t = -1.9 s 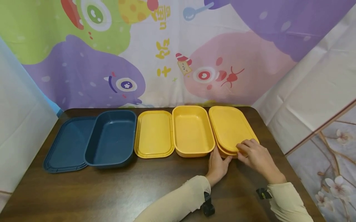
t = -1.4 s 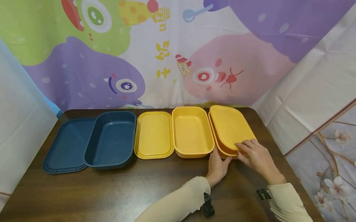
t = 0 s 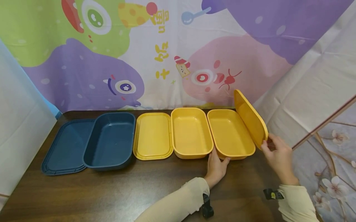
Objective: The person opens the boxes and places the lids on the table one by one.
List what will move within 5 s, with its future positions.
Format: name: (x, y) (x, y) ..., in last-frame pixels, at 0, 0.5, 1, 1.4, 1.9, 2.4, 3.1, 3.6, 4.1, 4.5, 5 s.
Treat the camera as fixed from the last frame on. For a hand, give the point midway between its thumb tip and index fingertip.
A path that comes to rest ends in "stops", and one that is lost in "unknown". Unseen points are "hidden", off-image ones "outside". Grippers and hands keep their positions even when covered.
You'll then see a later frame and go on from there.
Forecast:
yellow plastic lid: (251, 120) (261, 118) (264, 121) (264, 123) (264, 125) (264, 128) (264, 130) (263, 130) (263, 131) stops
right hand: (259, 137) (271, 135) (272, 138) (271, 140) (270, 141) (269, 144) (268, 147) (268, 149) (267, 150) stops

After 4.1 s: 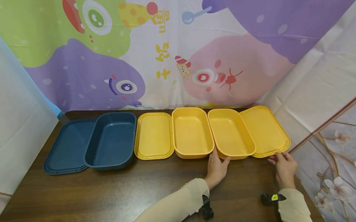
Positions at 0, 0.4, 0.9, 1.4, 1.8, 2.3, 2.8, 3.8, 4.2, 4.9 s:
right hand: (269, 150) (269, 150) (268, 153) (266, 154) (266, 154) (265, 154) (263, 155) (261, 154) (257, 150) (251, 144)

